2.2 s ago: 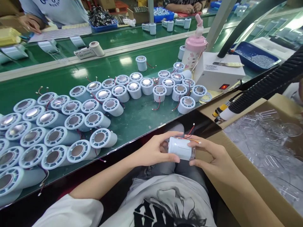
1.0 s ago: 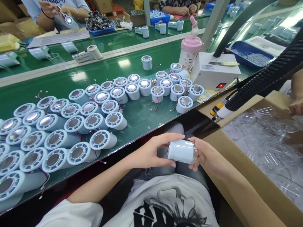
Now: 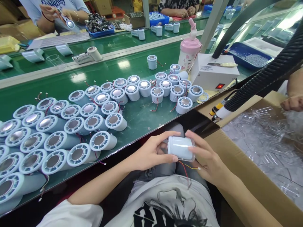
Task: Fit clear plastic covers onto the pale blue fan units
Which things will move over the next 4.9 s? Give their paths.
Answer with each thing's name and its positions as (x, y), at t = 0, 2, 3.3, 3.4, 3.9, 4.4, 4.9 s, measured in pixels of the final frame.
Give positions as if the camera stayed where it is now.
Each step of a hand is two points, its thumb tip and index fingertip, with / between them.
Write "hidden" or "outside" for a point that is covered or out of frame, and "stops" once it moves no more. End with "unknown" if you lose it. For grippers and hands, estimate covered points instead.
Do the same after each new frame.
pale blue fan unit: (180, 148) (150, 63) stops
clear plastic cover: (186, 149) (150, 66) stops
pale blue fan unit: (116, 122) (108, 120) (179, 146) (180, 147) (179, 146) (178, 149) (179, 152)
clear plastic cover: hidden (261, 137) (185, 149) (186, 149) (185, 148) (185, 151) (186, 153)
left hand: (180, 161)/(181, 135) (119, 126)/(118, 116) (181, 164)/(185, 139) (182, 164)/(187, 137) (183, 164)/(183, 136) (182, 169)/(186, 139) (182, 174)/(187, 142)
right hand: (190, 157)/(188, 147) (258, 134)/(256, 140) (191, 138)/(193, 154) (192, 137)/(193, 152) (188, 156)/(177, 145) (189, 158)/(178, 149) (190, 158)/(181, 156)

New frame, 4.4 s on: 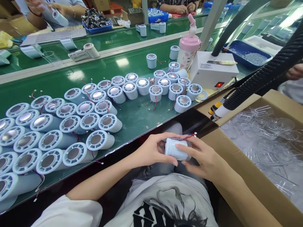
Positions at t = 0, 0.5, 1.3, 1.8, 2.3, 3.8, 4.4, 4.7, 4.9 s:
pale blue fan unit: (176, 149) (177, 152) (175, 156) (173, 158) (174, 158) (181, 158) (187, 171) (190, 172) (194, 160)
clear plastic cover: (183, 150) (184, 152) (183, 157) (180, 160) (182, 159) (188, 160) (193, 173) (197, 173) (200, 161)
left hand: (180, 168)/(184, 138) (180, 174)/(186, 141) (177, 182)/(185, 144) (172, 184)/(180, 143) (172, 182)/(182, 143) (180, 178)/(187, 145) (181, 190)/(190, 148) (185, 191)/(194, 149) (186, 180)/(192, 134)
right hand: (187, 157)/(176, 149) (188, 158)/(179, 155) (187, 162)/(181, 161) (183, 171)/(183, 153) (186, 164)/(183, 149) (199, 143)/(179, 167) (193, 183)/(188, 159) (195, 186)/(190, 155) (203, 168)/(197, 144)

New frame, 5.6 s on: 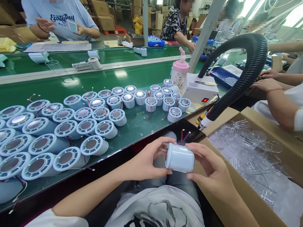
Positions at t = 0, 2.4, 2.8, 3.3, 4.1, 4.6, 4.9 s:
pale blue fan unit: (179, 158) (160, 71) stops
clear plastic cover: (185, 159) (160, 73) stops
pale blue fan unit: (117, 117) (143, 153) (159, 148) (163, 146) (165, 152) (166, 153) (166, 155)
clear plastic cover: hidden (176, 154) (167, 151) (170, 148) (172, 153) (173, 155) (173, 156)
left hand: (174, 176)/(176, 144) (147, 138)/(151, 144) (166, 163)/(166, 141) (167, 160)/(168, 138) (165, 173)/(172, 141) (164, 173)/(172, 143) (163, 177)/(172, 144)
right hand: (186, 173)/(187, 149) (177, 164)/(170, 150) (170, 150)/(173, 158) (172, 159)/(169, 146) (176, 160)/(174, 146) (178, 147)/(174, 149) (176, 143)/(173, 158)

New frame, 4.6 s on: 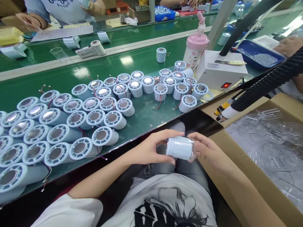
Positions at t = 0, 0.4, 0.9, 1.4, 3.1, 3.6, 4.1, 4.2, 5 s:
pale blue fan unit: (179, 148) (180, 150) (179, 148) (182, 152) (120, 57) stops
clear plastic cover: (187, 149) (187, 151) (186, 150) (188, 154) (121, 60) stops
pale blue fan unit: (125, 107) (125, 107) (125, 107) (125, 107) (116, 108) (152, 141) (171, 142) (172, 140) (181, 143)
left hand: (176, 167)/(185, 135) (175, 171)/(186, 137) (179, 166)/(181, 137) (177, 170)/(185, 137) (134, 105)/(119, 107) (153, 132)/(158, 133) (179, 150)/(178, 136) (180, 156)/(179, 132) (182, 160)/(185, 129)
right hand: (192, 141)/(187, 141) (190, 135)/(185, 150) (191, 139)/(184, 144) (190, 162)/(184, 142) unknown

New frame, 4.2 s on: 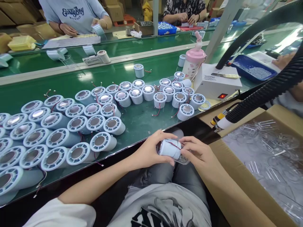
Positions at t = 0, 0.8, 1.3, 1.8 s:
pale blue fan unit: (170, 149) (178, 153) (179, 157) (180, 157)
clear plastic cover: (180, 153) (185, 155) (186, 159) (187, 159)
left hand: (177, 166)/(177, 140) (178, 169)/(183, 138) (177, 176)/(185, 142) (178, 175)/(186, 142)
right hand: (181, 151)/(181, 160) (186, 165)/(186, 150) (188, 162)/(186, 149) (190, 148)/(186, 149)

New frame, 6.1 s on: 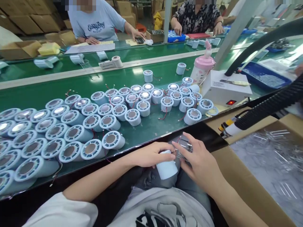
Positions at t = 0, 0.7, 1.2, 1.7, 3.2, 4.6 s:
pale blue fan unit: (166, 165) (179, 158) (183, 155) (186, 158) (185, 161) (209, 141)
clear plastic cover: (184, 148) (187, 160) (190, 157) (193, 160) (193, 163) (214, 145)
left hand: (179, 159)/(176, 163) (181, 175)/(188, 147) (183, 171)/(187, 140) (183, 176)/(192, 144) (183, 180)/(193, 150) (215, 144)/(211, 134)
right hand: (186, 157)/(174, 146) (193, 152)/(200, 163) (192, 169)/(191, 153) (196, 166)/(193, 151) (194, 147)/(187, 174) (206, 155)/(215, 141)

